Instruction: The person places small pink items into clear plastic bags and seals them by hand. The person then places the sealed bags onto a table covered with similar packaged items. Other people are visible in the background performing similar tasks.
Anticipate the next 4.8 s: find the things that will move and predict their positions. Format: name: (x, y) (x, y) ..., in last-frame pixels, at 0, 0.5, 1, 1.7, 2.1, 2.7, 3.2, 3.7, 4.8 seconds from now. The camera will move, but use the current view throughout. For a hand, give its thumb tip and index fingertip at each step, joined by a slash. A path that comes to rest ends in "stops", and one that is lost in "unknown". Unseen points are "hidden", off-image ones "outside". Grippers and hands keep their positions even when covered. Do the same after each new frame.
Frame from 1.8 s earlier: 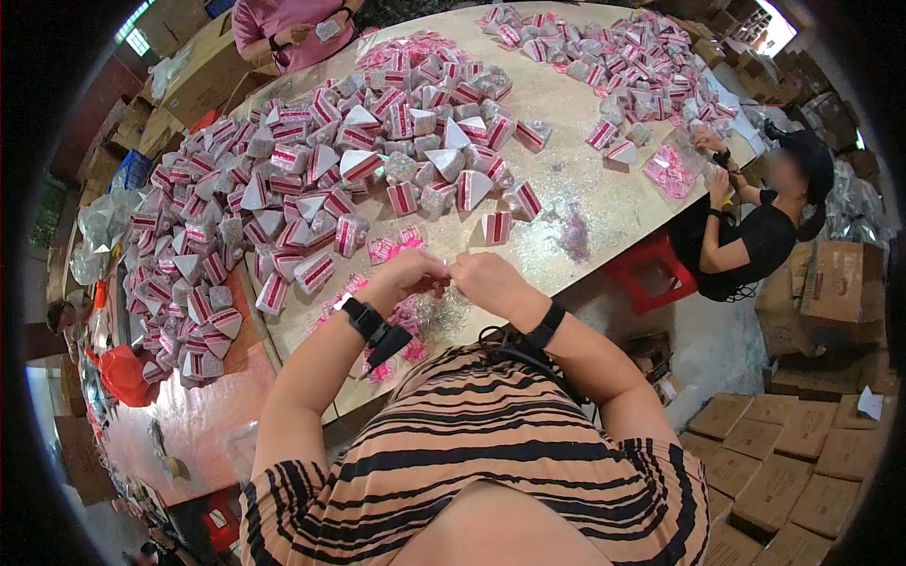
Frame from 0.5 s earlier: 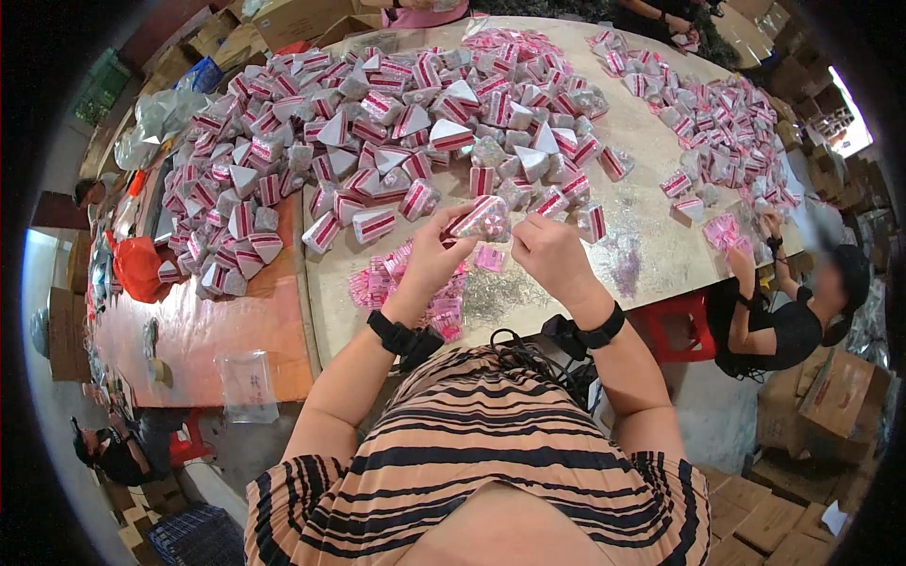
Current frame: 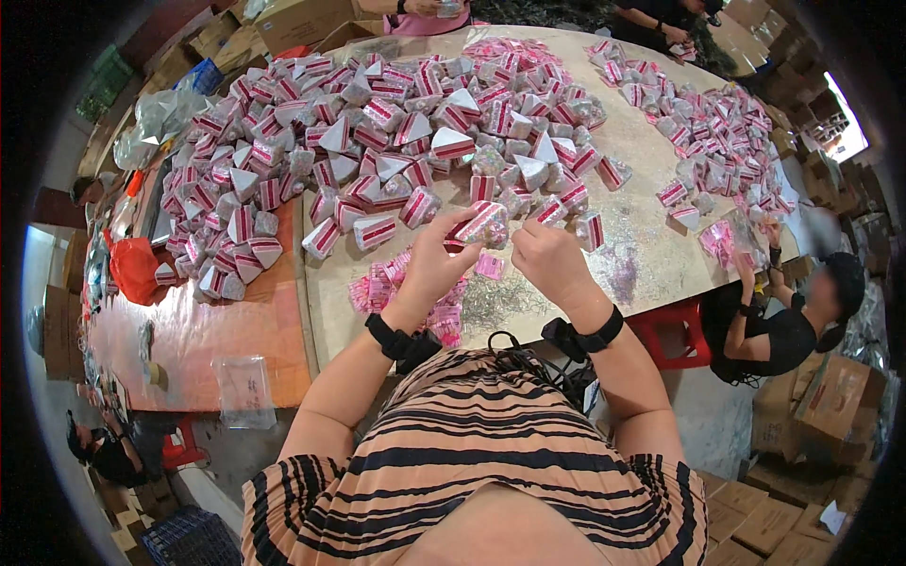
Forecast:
pink-striped cake slice ornament: (480, 225) (484, 224) (484, 227) (479, 249) hidden hidden hidden hidden hidden
left hand: (478, 246)/(474, 214) (488, 246)/(480, 215) (483, 245)/(479, 215) (466, 253)/(456, 223) (365, 348)/(362, 346) (362, 428)/(363, 426) (404, 406)/(404, 405) (400, 403)/(400, 403) (387, 425)/(387, 427)
right hand: (521, 249)/(526, 249) (523, 250)/(528, 247) (517, 242)/(519, 243) (481, 272)/(484, 232) (725, 146)/(726, 145) (535, 365)/(537, 356) (523, 370)/(525, 364) (516, 369)/(521, 362) (546, 389)/(548, 380)

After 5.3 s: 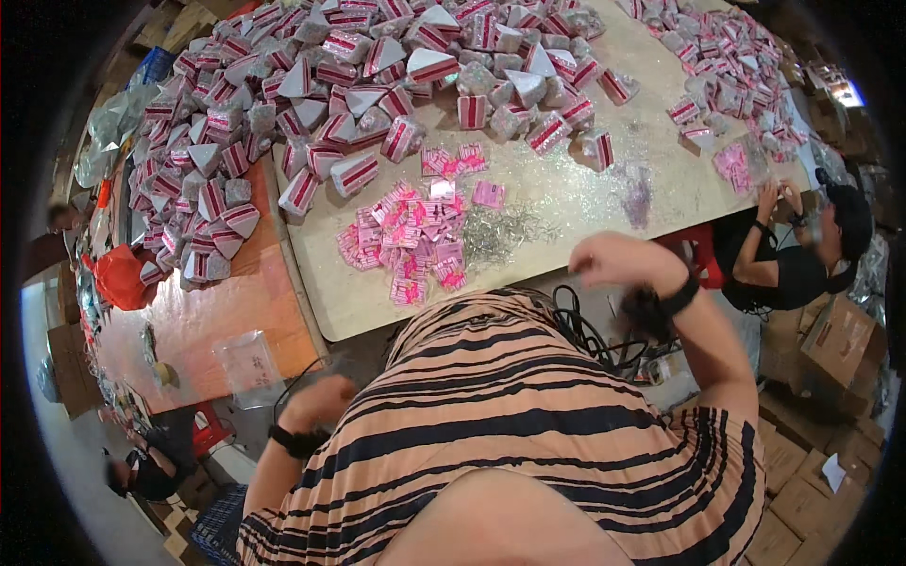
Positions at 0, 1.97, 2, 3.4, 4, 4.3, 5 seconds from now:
small pink tag: (488, 195) (488, 195) (488, 195) (488, 195) (466, 182) (454, 165) (406, 166)
left hand: (358, 404)/(355, 405) (408, 261)/(401, 251) (408, 261)/(401, 251) (445, 200)/(446, 183) (462, 193)/(459, 182) (450, 171)/(443, 178) (393, 198)/(390, 180)
right hand: (587, 284)/(577, 270) (540, 201)/(544, 198) (539, 202)/(543, 199) (509, 167)/(510, 164) (481, 180)/(480, 186) (467, 167)/(466, 167) (409, 185)/(409, 190)

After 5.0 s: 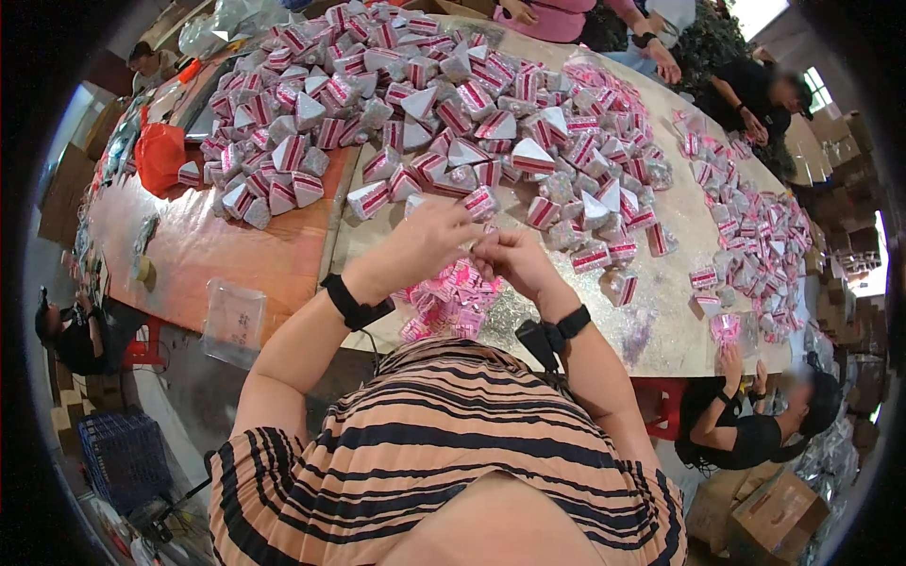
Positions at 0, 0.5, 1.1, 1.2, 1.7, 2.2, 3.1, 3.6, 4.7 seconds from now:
pink-striped cake slice ornament: (422, 205) (422, 205) (426, 211) (424, 214) (493, 182) (498, 185) (497, 191) (498, 230) (490, 245)
small pink tag: (486, 232) (475, 263) (495, 238) (496, 240) hidden hidden hidden hidden hidden
left hand: (467, 253)/(474, 238) (466, 272)/(466, 269) (419, 222)/(425, 204) (418, 223)/(424, 203) (496, 207)/(492, 177) (497, 208)/(492, 181) (496, 224)/(486, 182) (491, 250)/(483, 222) (475, 261)/(468, 228)
right hand: (480, 249)/(478, 252) (481, 272)/(485, 269) (500, 257)/(504, 254) (502, 258)/(508, 256) (529, 221)/(537, 219) (526, 222)/(528, 220) (518, 233)/(522, 231) (502, 256)/(507, 263) (490, 269)/(500, 277)

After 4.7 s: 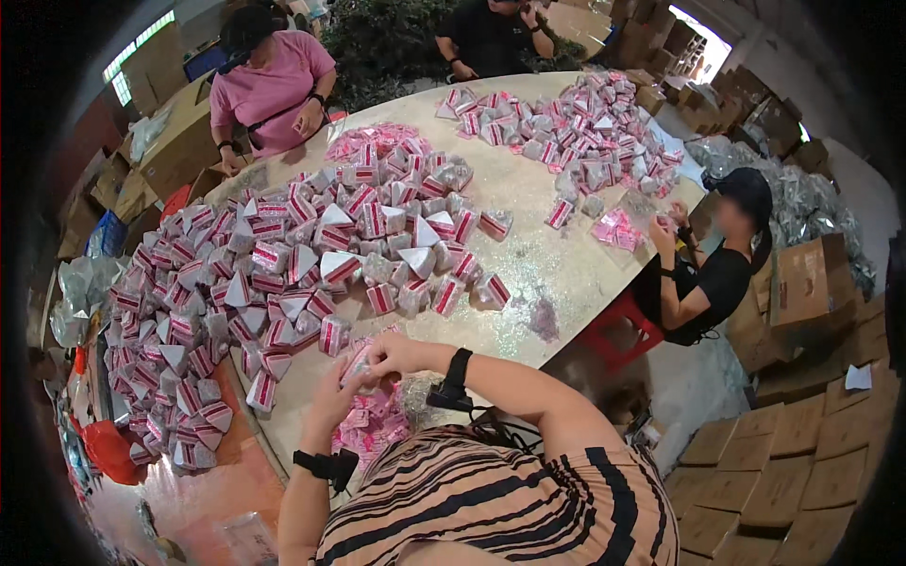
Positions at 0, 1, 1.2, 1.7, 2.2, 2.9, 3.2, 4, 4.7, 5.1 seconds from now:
left hand: (361, 380)/(341, 358) (346, 391)/(343, 379) (357, 391)/(355, 377) (361, 399)/(358, 385) (358, 402)/(356, 388) (377, 387)/(379, 374) (410, 366)/(412, 360) (369, 376)/(369, 377) (369, 376)/(373, 375) (360, 386)/(363, 385)
right hand: (373, 379)/(386, 377) (501, 399)/(483, 378) (499, 396)/(490, 371) (502, 387)/(494, 370) (478, 361)/(482, 361) (468, 357)/(470, 355) (432, 366)/(435, 360) (388, 373)/(385, 365) (447, 315)/(448, 311) (489, 297)/(490, 292)

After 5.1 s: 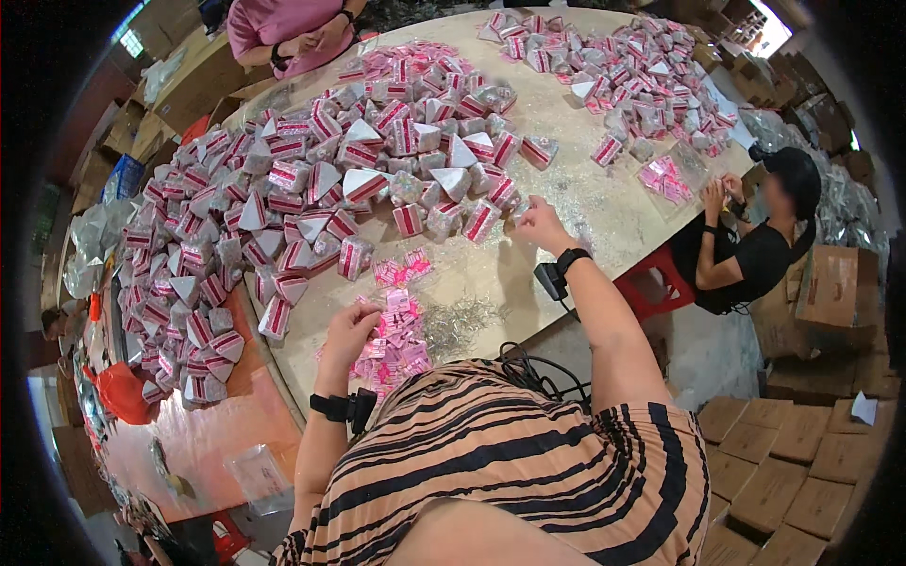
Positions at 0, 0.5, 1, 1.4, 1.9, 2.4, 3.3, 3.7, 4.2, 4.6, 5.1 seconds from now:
small pink tag: hidden hidden hidden hidden hidden (391, 279) hidden hidden hidden (368, 333) (383, 318)
left hand: (377, 315)/(381, 314) (388, 328)/(371, 307) (381, 311)/(372, 295) (398, 312)/(391, 288) (397, 314)/(387, 296) (395, 281)/(385, 265) (383, 292)/(374, 293) (367, 312)/(360, 309) (349, 350)/(352, 334) (365, 345)/(364, 345) (388, 328)/(389, 334)
right hand: (522, 228)/(523, 223) (444, 262)/(445, 259) (438, 253)/(441, 251) (453, 257)/(460, 254) (462, 263)/(469, 261) (431, 247)/(436, 250) (395, 279)/(393, 282) (389, 293)/(388, 294) (380, 327)/(378, 330) (381, 340)/(378, 338) (394, 327)/(385, 324)

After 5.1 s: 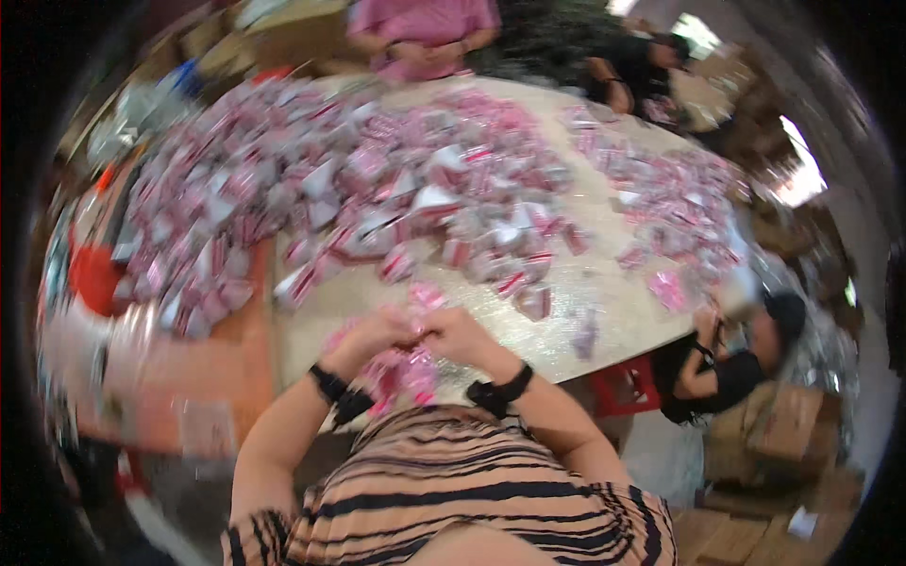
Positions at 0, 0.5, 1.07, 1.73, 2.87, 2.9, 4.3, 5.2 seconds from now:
pink-striped cake slice ornament: (398, 263) (398, 263) (400, 236) (425, 251) (422, 253) (422, 253) (409, 292) hidden
small pink tag: (418, 325) (430, 307) (442, 293) (467, 238) (454, 242) (455, 242) (410, 322) hidden
left hand: (416, 336)/(414, 342) (395, 261)/(390, 241) (411, 278)/(409, 262) (426, 263)/(411, 231) (427, 271)/(411, 233) (427, 272)/(412, 233) (405, 310)/(399, 276) (384, 314)/(383, 302)
right hand: (427, 337)/(419, 331) (438, 308)/(444, 304) (453, 299)/(454, 294) (467, 262)/(475, 260) (458, 265)/(463, 263) (458, 266)/(463, 264) (427, 303)/(427, 301) (505, 336)/(501, 332)

